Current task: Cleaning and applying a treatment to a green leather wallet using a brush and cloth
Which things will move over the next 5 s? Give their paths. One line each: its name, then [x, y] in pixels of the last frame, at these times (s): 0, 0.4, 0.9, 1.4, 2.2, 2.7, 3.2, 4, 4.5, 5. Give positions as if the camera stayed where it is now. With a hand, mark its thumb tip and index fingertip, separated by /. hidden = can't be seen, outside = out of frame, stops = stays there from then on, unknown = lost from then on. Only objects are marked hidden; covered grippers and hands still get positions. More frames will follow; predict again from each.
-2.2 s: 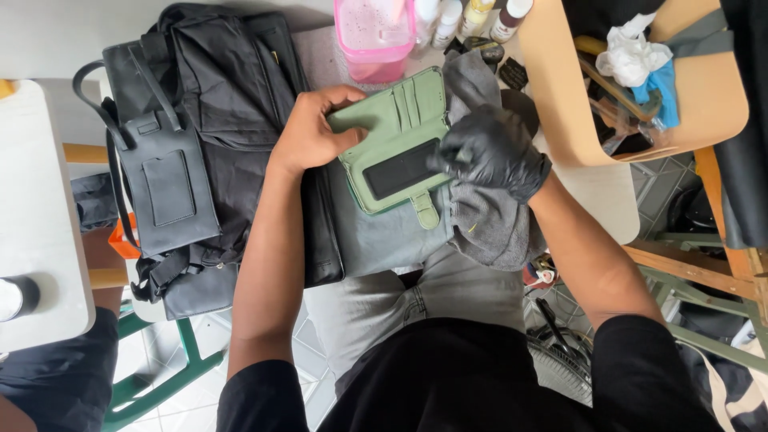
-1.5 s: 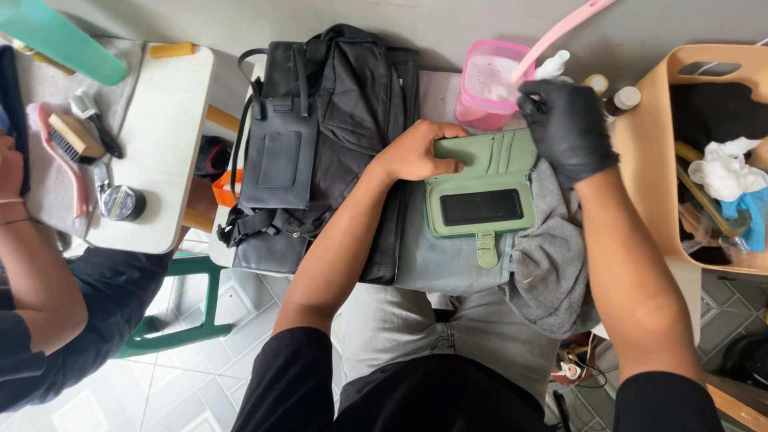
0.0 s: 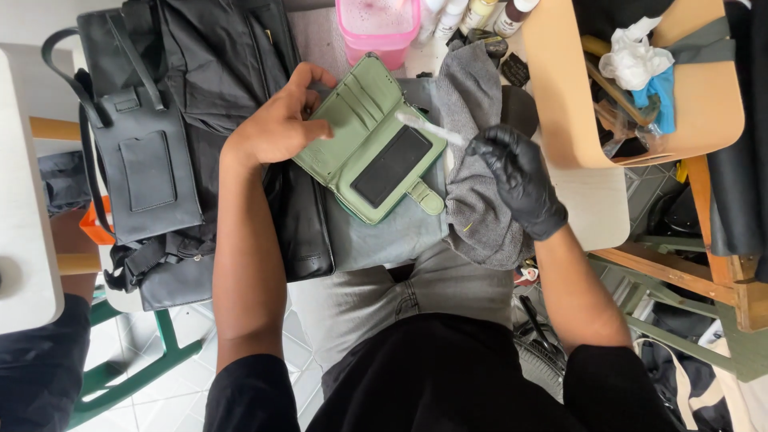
green leather wallet: [370, 142] [373, 142] [374, 141] [369, 141] [365, 153] stops
white toothbrush: [439, 132] [431, 160] [440, 165] [437, 141] [412, 159] [398, 181] [375, 212] [390, 206] [392, 180] [398, 175]
left hand: [328, 131]/[331, 92] [353, 131]/[355, 64] [360, 151]/[369, 67] [340, 125]/[354, 61] [351, 136]/[341, 98] [352, 136]/[342, 99] [353, 135]/[342, 102] [350, 132]/[348, 98] stops
right hand: [483, 145]/[469, 150] [456, 188]/[457, 173] [487, 184]/[477, 176] [469, 165]/[467, 152] [442, 181]/[434, 166] [424, 198]/[421, 188] [404, 225]/[388, 210] [403, 215]/[404, 214] [413, 201]/[409, 189] [418, 190]/[414, 181]

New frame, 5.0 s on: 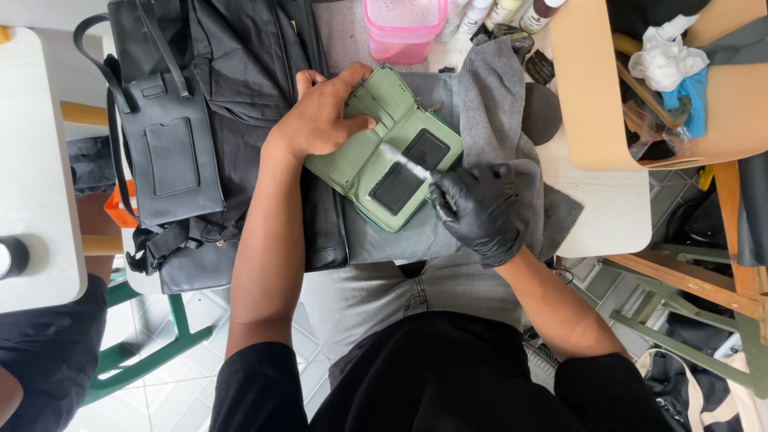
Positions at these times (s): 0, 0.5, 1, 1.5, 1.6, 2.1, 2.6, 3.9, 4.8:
white toothbrush: [416, 169] [401, 191] [396, 192] [405, 154] [394, 162] [385, 162] [382, 183] [393, 172] [401, 176]
right hand: [436, 186]/[432, 176] [419, 200]/[421, 197] [418, 203]/[418, 195] [423, 154]/[417, 144] [414, 157]/[410, 144] [405, 145]/[401, 141] [397, 163]/[396, 164] [408, 158]/[415, 152] [414, 164]/[416, 155]

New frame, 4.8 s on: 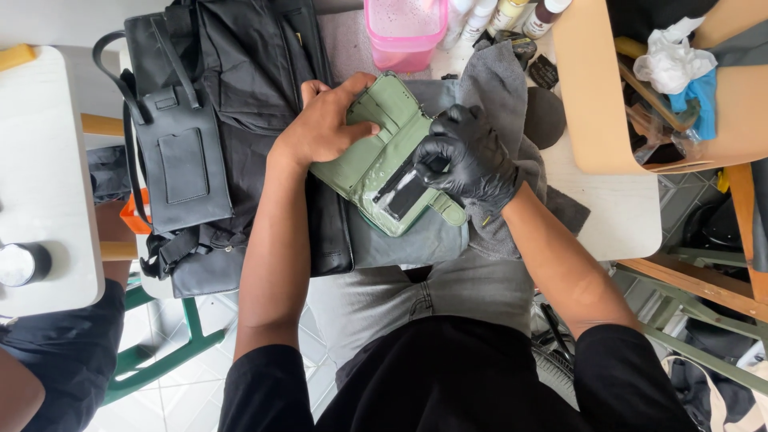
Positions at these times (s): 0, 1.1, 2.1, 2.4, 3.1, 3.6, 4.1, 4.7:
green leather wallet: [386, 155] [387, 153] [387, 153] [385, 154] [380, 142] [371, 133] stops
white toothbrush: [406, 181] [429, 183] [446, 176] [438, 184] [459, 140] [460, 131] [444, 90] [422, 6]
left hand: [376, 129]/[376, 89] [377, 128]/[378, 88] [377, 128]/[380, 88] [377, 128]/[380, 89] [365, 122]/[359, 89] [340, 112]/[325, 90] [343, 108]/[340, 76] [341, 103]/[354, 52]
right hand: [418, 169]/[420, 160] [442, 158]/[450, 142] [454, 162]/[466, 142] [435, 165]/[457, 158] [484, 109]/[497, 117] [480, 84]/[496, 107] [478, 101]/[483, 101] [433, 7]/[449, 9]

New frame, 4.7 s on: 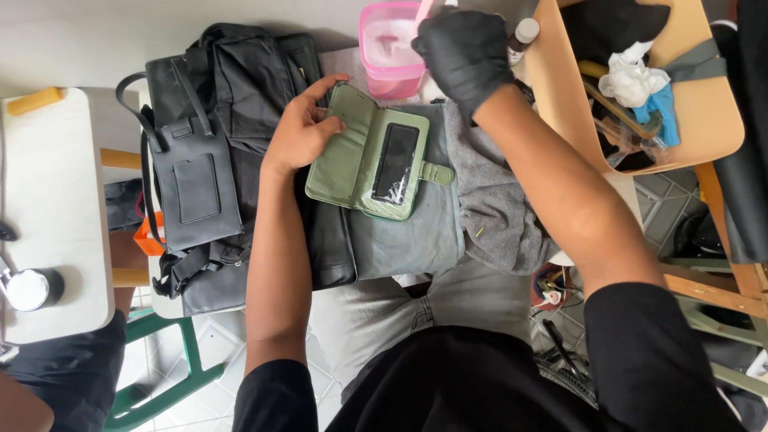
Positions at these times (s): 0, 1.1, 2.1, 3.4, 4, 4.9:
white toothbrush: [408, 42] [398, 164] [405, 145] [390, 165] [386, 173] [380, 182]
left hand: [340, 125]/[351, 81] [337, 127]/[345, 82] [351, 125]/[349, 81] [357, 128]/[355, 79] [379, 134]/[359, 81] [379, 134]/[360, 81]
right hand: [418, 43]/[432, 44] [420, 159]/[415, 149] [432, 146]/[433, 144] [418, 147]/[407, 144] [416, 154]/[403, 145] [402, 166]/[392, 158]

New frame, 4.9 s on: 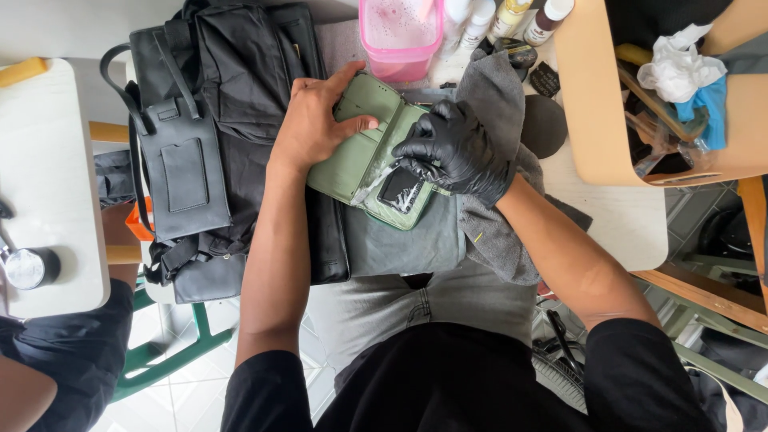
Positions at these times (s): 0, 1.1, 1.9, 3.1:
white toothbrush: [380, 178] [415, 153] [425, 112] [421, 105]
right hand: [405, 161]/[395, 151] [440, 143]/[437, 139] [455, 107]/[454, 102] [453, 116]/[451, 92]

